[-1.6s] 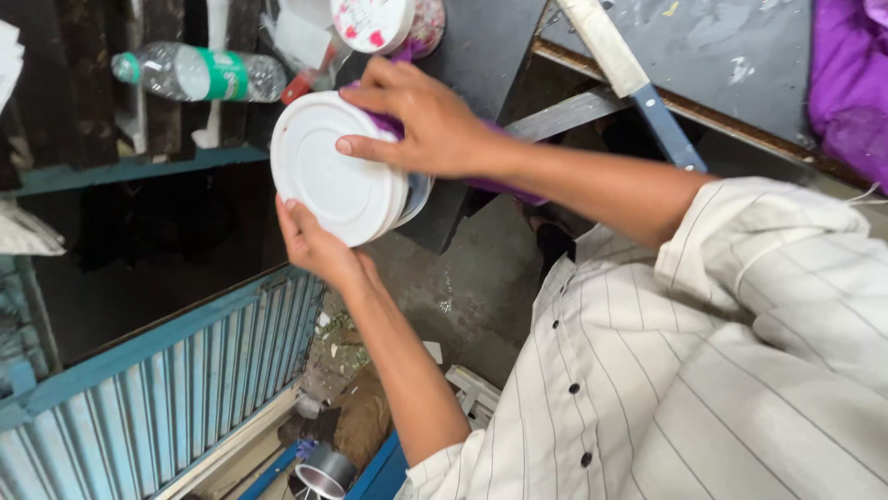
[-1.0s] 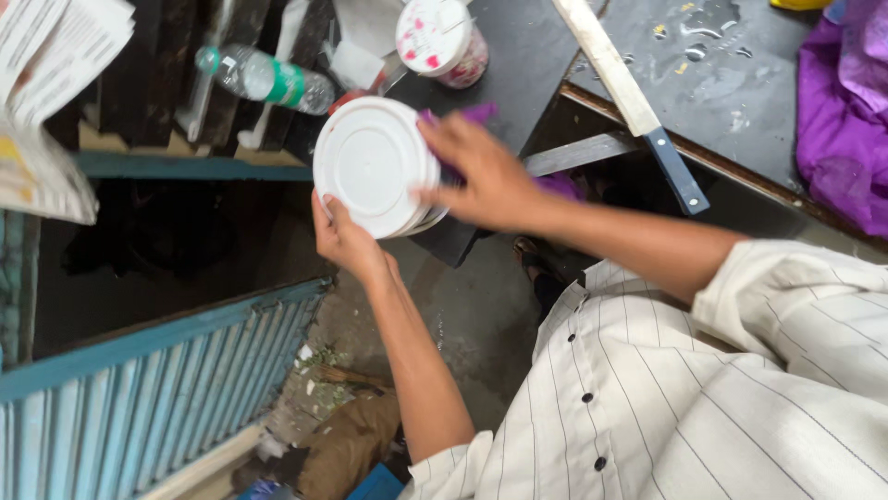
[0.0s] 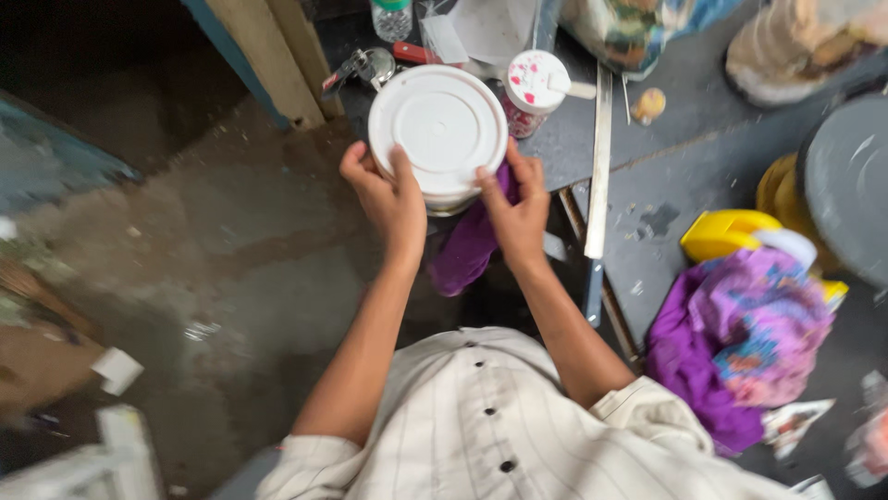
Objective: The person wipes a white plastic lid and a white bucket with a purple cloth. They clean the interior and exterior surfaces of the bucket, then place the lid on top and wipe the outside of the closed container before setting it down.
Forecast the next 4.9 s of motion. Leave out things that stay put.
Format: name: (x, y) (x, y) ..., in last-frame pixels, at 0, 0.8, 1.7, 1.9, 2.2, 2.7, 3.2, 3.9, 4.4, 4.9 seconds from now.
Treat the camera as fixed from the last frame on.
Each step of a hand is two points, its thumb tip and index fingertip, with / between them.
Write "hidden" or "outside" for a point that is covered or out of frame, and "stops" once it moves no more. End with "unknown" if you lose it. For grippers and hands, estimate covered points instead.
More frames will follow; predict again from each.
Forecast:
white lidded tub with blue label: (438, 136) (414, 179) (401, 155) (409, 141) (417, 124) (436, 77) (457, 61) (464, 62) (472, 59) (468, 69)
purple wiping cloth: (472, 239) (468, 266) (463, 245) (470, 230) (478, 215) (492, 159) (511, 103) (515, 112) (527, 95) (524, 116)
left hand: (397, 149)/(361, 140) (379, 165)/(375, 171) (399, 167)/(377, 174) (397, 140)/(329, 145) (400, 87)/(371, 81) (400, 60)/(376, 55) (411, 53)/(385, 46) (419, 56)/(389, 47) (423, 56)/(394, 48) (421, 63)/(394, 54)
right hand: (479, 172)/(502, 138) (499, 179)/(497, 169) (486, 166)/(486, 158) (491, 136)/(490, 127) (490, 136)/(490, 130) (494, 119)/(495, 114) (497, 99)/(500, 93) (509, 91)/(510, 84) (506, 111)/(512, 101) (503, 126)/(506, 113)

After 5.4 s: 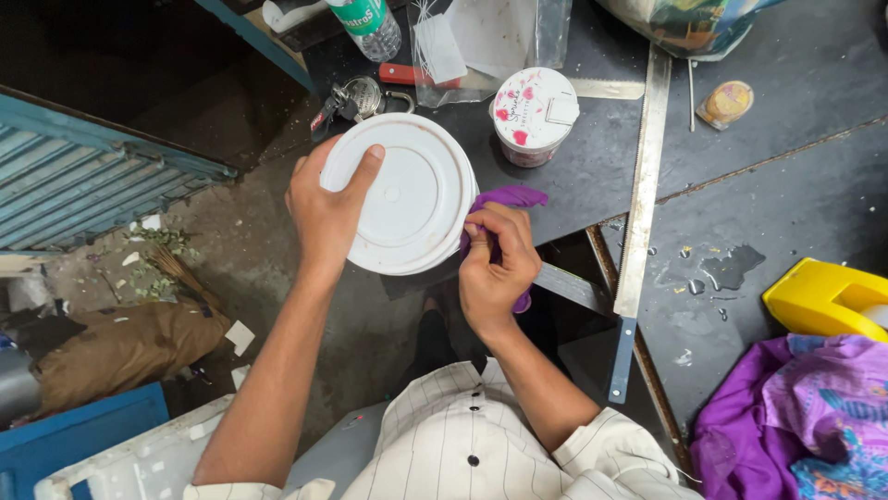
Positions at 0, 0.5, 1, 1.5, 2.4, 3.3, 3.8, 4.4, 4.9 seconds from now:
white lidded tub with blue label: (398, 194) (395, 195) (390, 188) (392, 235) stops
purple wiping cloth: (497, 211) (482, 227) (476, 314) (420, 338) (406, 346) (407, 366) (413, 355) (390, 354) (476, 296)
left hand: (376, 153)/(352, 140) (376, 149)/(357, 141) (315, 139)/(325, 137) (448, 359)/(449, 334) (302, 326)/(321, 346) (441, 387)/(421, 317) (435, 352)/(430, 331) (388, 330)/(402, 324) (328, 274)/(330, 268)
right hand: (475, 223)/(472, 219) (459, 242)/(457, 239) (530, 282)/(531, 262) (405, 346)/(421, 328) (511, 313)/(516, 299) (430, 375)/(424, 349) (444, 379)/(420, 360) (422, 367)/(435, 315) (520, 252)/(526, 248)

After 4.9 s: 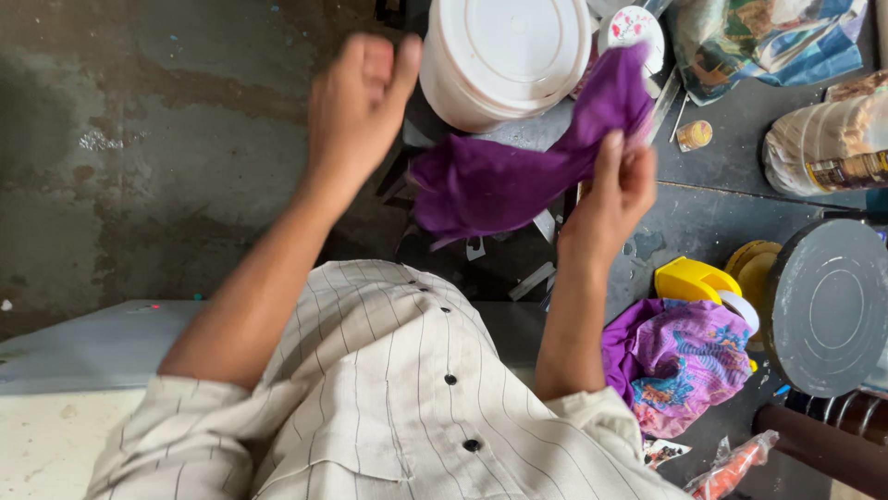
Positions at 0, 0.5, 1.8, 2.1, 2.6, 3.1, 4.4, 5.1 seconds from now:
white lidded tub with blue label: (505, 56) (490, 31) (525, 60) (521, 71) (504, 71) (498, 58) (484, 60) (521, 28)
purple wiping cloth: (527, 167) (541, 107) (572, 117) (545, 150) (505, 135) (523, 139) (480, 135) (507, 116)
left hand: (424, 57)/(393, 61) outside outside outside/(473, 15) outside/(465, 17) outside/(458, 20) outside/(453, 17) outside/(463, 3)
right hand: (606, 139)/(607, 140) (590, 19)/(582, 50) (592, 90)/(595, 98) (548, 46)/(553, 51) (526, 28)/(527, 21) (563, 35)/(572, 32) (496, 12)/(501, 27) outside/(551, 16)

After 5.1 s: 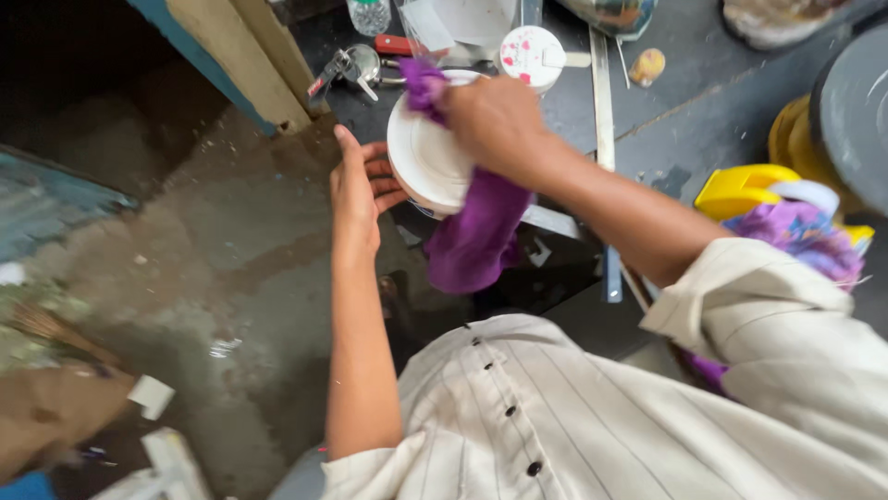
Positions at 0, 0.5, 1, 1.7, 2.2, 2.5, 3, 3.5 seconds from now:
white lidded tub with blue label: (447, 146) (501, 162) (849, 268) outside outside stops
purple wiping cloth: (479, 208) (606, 204) (775, 321) hidden hidden hidden hidden hidden
left hand: (346, 129)/(397, 147) (444, 124)/(448, 130) unknown
right hand: (447, 110)/(463, 121) (621, 96)/(629, 72) (797, 258)/(882, 179) outside outside unknown

